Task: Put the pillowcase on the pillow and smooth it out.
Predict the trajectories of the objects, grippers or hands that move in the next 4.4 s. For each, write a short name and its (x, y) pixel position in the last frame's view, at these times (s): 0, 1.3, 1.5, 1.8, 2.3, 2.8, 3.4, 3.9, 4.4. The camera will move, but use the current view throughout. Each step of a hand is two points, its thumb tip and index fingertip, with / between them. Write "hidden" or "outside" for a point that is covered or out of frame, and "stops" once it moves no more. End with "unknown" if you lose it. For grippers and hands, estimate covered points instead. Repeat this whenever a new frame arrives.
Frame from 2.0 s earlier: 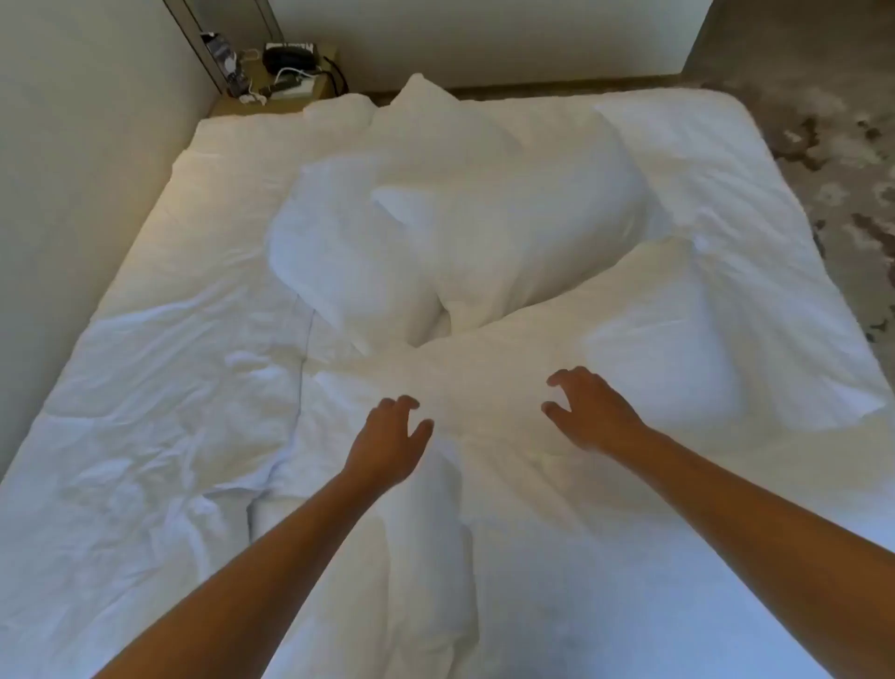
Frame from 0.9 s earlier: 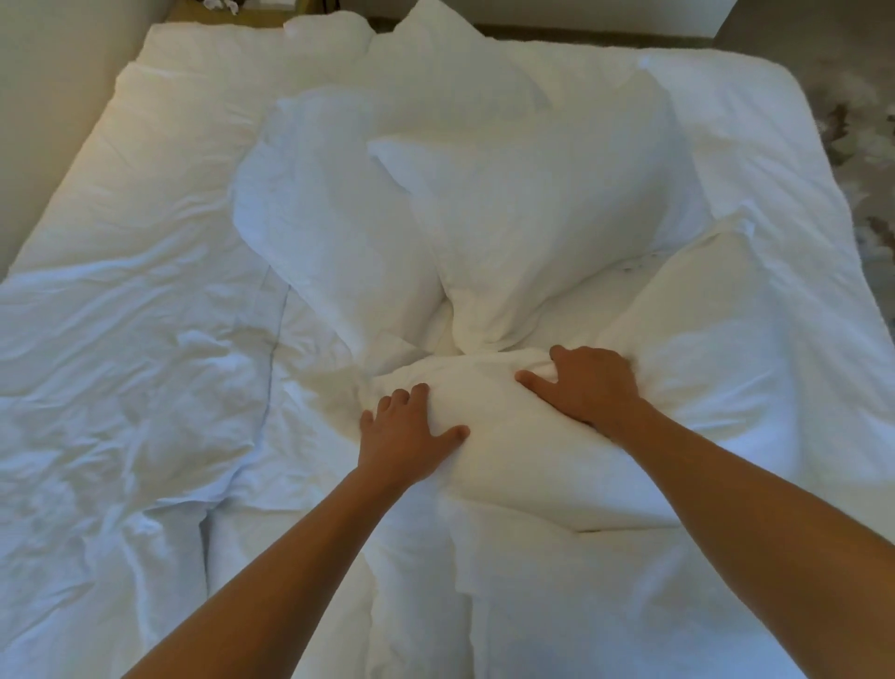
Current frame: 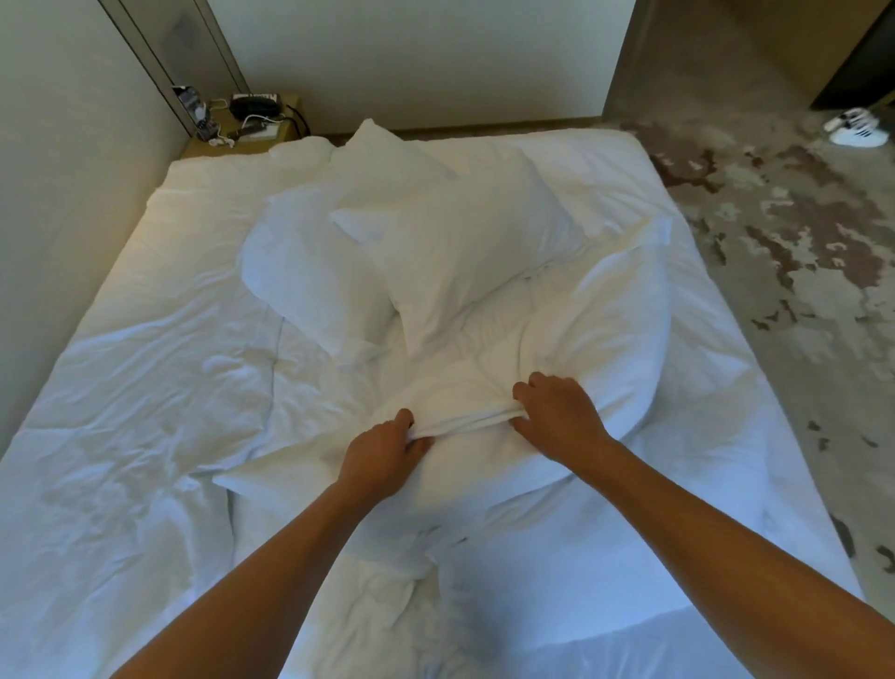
white pillow: (482, 455) (61, 656) outside outside outside (43, 643) (24, 628) (69, 602) (97, 613)
left hand: (428, 437)/(406, 436) outside outside outside outside outside outside outside outside
right hand: (512, 416)/(522, 400) (206, 450)/(222, 470) (132, 538)/(142, 552) (126, 576)/(139, 581) (58, 527)/(70, 533) (168, 481)/(186, 462) (154, 432)/(178, 435) (164, 432)/(191, 436) (207, 443)/(221, 441)

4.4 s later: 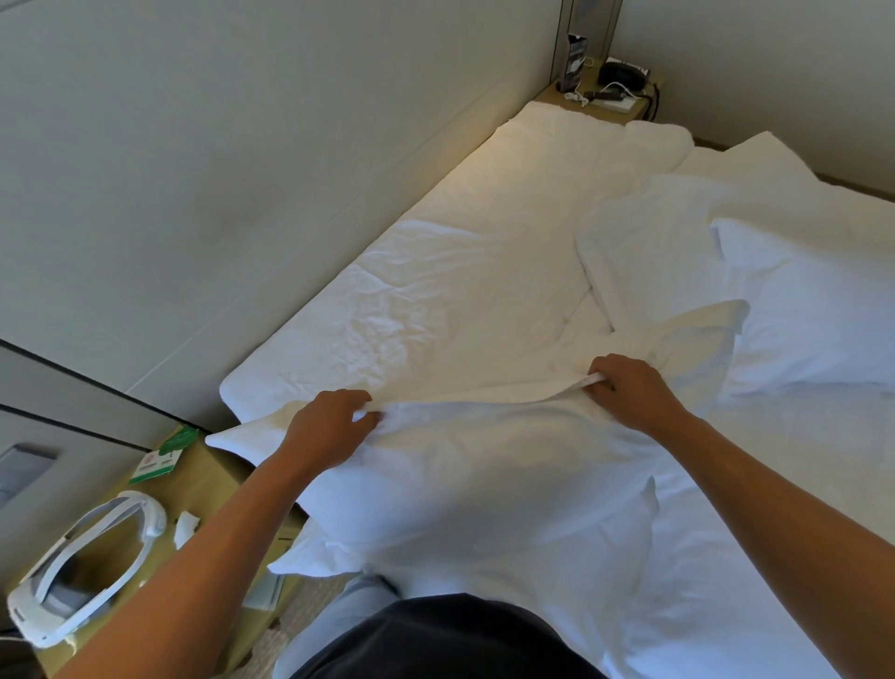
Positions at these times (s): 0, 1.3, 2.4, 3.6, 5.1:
white pillow: (489, 469) (398, 310) (406, 346) (389, 314) (382, 284)
left hand: (381, 409)/(371, 405) (157, 217)/(164, 247) (236, 237)/(224, 246) (229, 219)/(225, 236) (196, 171)/(183, 175)
right hand: (589, 383)/(598, 388) (457, 114)/(462, 117) (402, 201)/(406, 203) (388, 131)/(394, 145) (329, 90)/(334, 101)

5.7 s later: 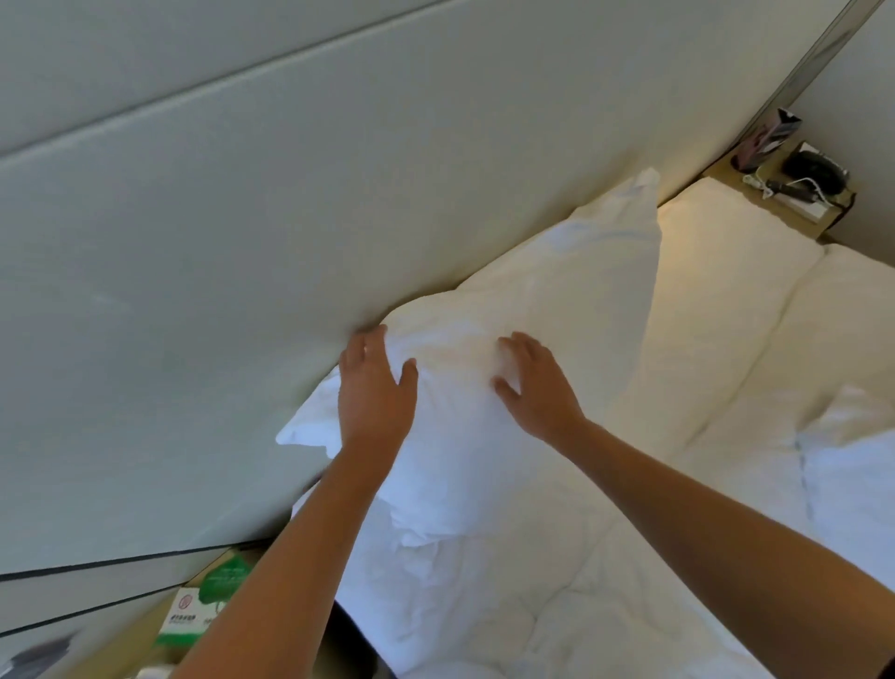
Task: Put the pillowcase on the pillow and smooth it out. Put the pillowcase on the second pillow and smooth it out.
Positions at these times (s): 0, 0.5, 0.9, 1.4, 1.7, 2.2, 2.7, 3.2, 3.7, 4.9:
left hand: (409, 361)/(381, 329) (441, 439)/(418, 387) (682, 630)/(657, 571) outside outside outside outside outside outside outside
right hand: (499, 384)/(509, 344) (519, 456)/(524, 416) outside/(777, 676) outside outside outside outside outside outside outside

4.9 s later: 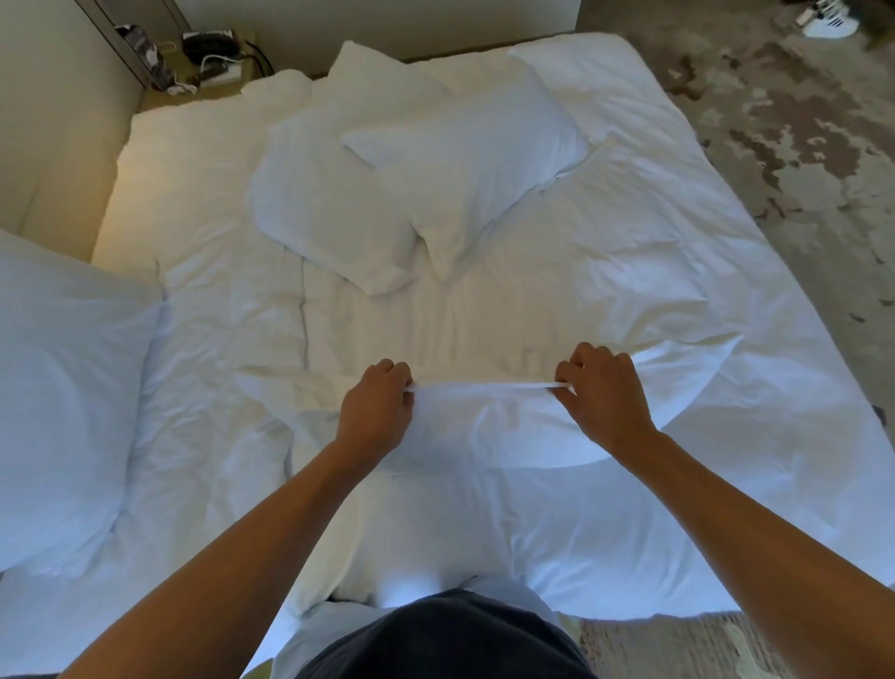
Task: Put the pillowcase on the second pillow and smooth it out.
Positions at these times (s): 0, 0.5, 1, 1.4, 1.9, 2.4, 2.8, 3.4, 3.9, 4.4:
white pillow: (496, 417) (493, 411) (489, 414) (482, 416) (477, 412) (465, 375) (339, 320) (181, 439) (208, 445) (215, 450)
left hand: (402, 390)/(402, 392) (400, 385)/(399, 389) (396, 393)/(384, 395) (391, 395)/(380, 395) (373, 380)/(358, 401) (314, 324)/(308, 352) (80, 283)/(94, 327) outside outside outside
right hand: (561, 394)/(572, 389) (565, 356)/(569, 367) (557, 364)/(564, 374) (536, 381)/(545, 369) (555, 358)/(559, 372) (543, 299)/(533, 319) (395, 223)/(382, 248) (158, 348)/(162, 370) (179, 371)/(180, 388) (192, 382)/(193, 397)

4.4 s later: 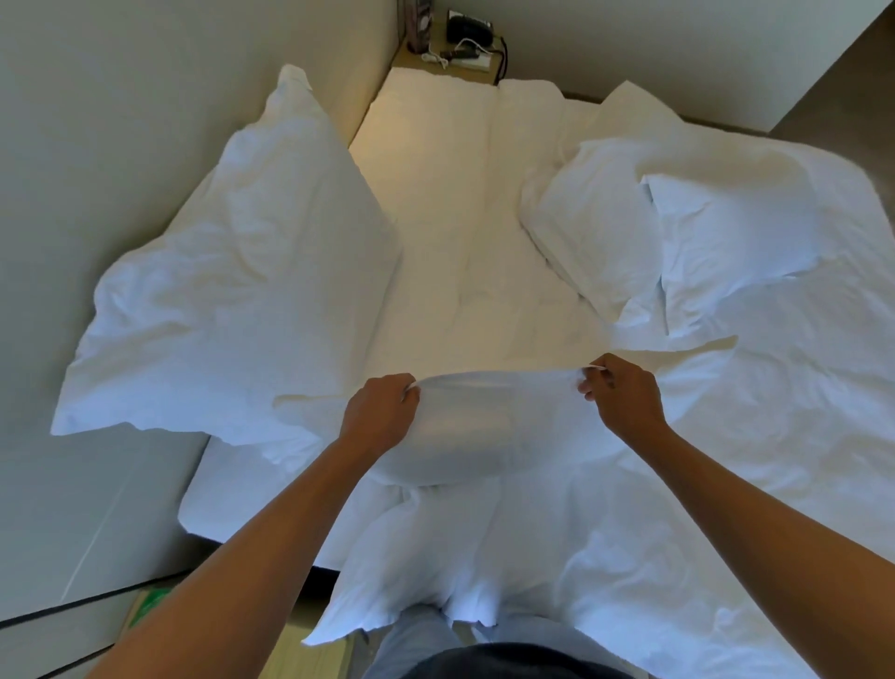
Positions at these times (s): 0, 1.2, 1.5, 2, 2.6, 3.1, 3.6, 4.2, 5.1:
white pillow: (503, 420) (465, 347) (442, 342) (424, 324) (390, 314) (433, 319) (413, 329) (347, 306) (364, 330)
left hand: (411, 385)/(407, 402) (353, 366)/(368, 386) (362, 377)/(378, 400) (340, 357)/(351, 380) (319, 345)/(329, 363) (386, 340)/(397, 357) (343, 348)/(354, 360) (269, 341)/(265, 340) (375, 395)/(351, 367)
right hand: (593, 369)/(587, 382) (507, 224)/(503, 241) (479, 237)/(478, 253) (425, 223)/(430, 235) (402, 220)/(408, 230) (461, 213)/(465, 227) (422, 225)/(428, 237) (356, 334)/(368, 296) (452, 380)/(461, 363)

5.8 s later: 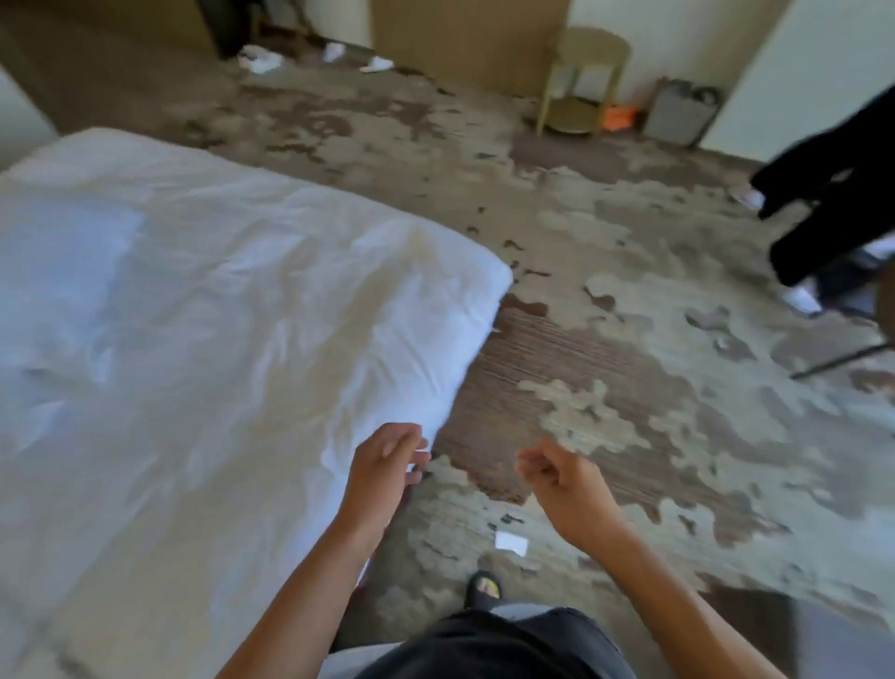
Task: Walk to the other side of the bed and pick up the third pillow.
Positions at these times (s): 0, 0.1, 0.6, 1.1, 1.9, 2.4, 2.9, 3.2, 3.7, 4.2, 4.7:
left hand: (416, 437)/(424, 438) (483, 404)/(491, 408) (504, 302)/(514, 307) (578, 147)/(584, 154) (499, 54)/(506, 55) outside outside outside outside outside outside
right hand: (521, 463)/(517, 466) (589, 460)/(585, 461) (602, 285)/(596, 289) (633, 177)/(628, 173) (528, 37)/(524, 36) outside outside outside outside outside outside

